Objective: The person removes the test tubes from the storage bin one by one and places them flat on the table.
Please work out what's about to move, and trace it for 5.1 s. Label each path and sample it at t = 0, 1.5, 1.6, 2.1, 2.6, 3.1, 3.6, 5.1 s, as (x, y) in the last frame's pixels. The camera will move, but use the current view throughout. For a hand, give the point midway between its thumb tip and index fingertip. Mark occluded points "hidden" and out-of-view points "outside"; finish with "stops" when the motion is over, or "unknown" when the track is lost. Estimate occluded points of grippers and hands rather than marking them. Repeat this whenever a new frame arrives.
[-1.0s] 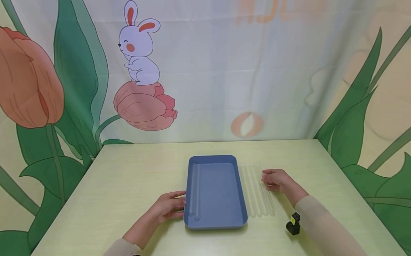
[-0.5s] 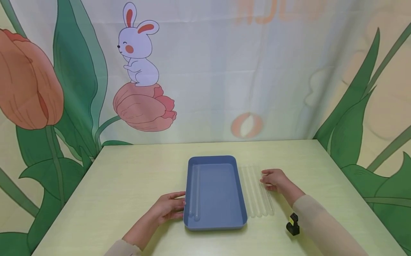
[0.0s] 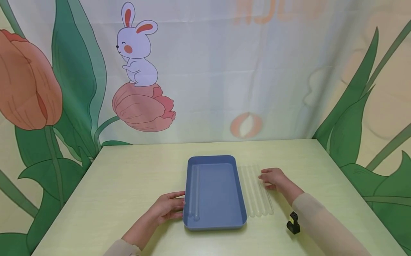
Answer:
right hand: (250, 169) (253, 152) (251, 150) (238, 150) (221, 154) (207, 159) (198, 166) (194, 176)

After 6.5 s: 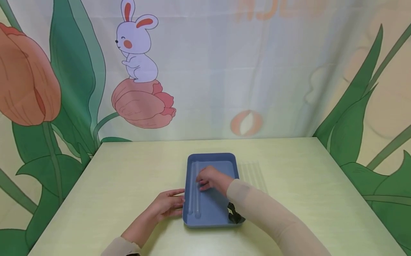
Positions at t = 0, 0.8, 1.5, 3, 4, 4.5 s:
clear test tube: (197, 189) (199, 186) (206, 180) (260, 179) (271, 179) (271, 185)
right hand: (194, 173) (195, 168) (200, 162) (247, 160) (257, 164) (256, 166)

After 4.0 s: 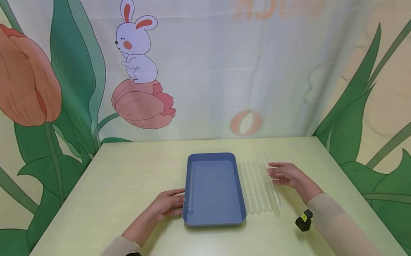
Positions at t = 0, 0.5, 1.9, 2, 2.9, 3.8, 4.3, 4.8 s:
right hand: (257, 164) (256, 166) (255, 169) (255, 169) (256, 167) (243, 148) (216, 152) (199, 159)

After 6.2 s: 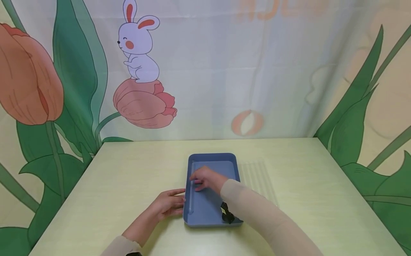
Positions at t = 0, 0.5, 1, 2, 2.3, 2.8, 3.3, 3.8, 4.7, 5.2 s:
clear test tube: (192, 188) (192, 188) (193, 186) (210, 177) (220, 173) (237, 170) (259, 171) (274, 173) (277, 183) (276, 185)
right hand: (188, 172) (189, 172) (191, 170) (204, 162) (213, 158) (228, 155) (245, 154) (259, 157) (262, 167) (261, 169)

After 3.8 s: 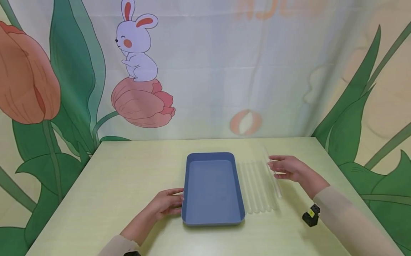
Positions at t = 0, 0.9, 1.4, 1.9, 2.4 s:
clear test tube: (272, 173) (275, 182) (274, 184) stops
right hand: (257, 157) (260, 166) stops

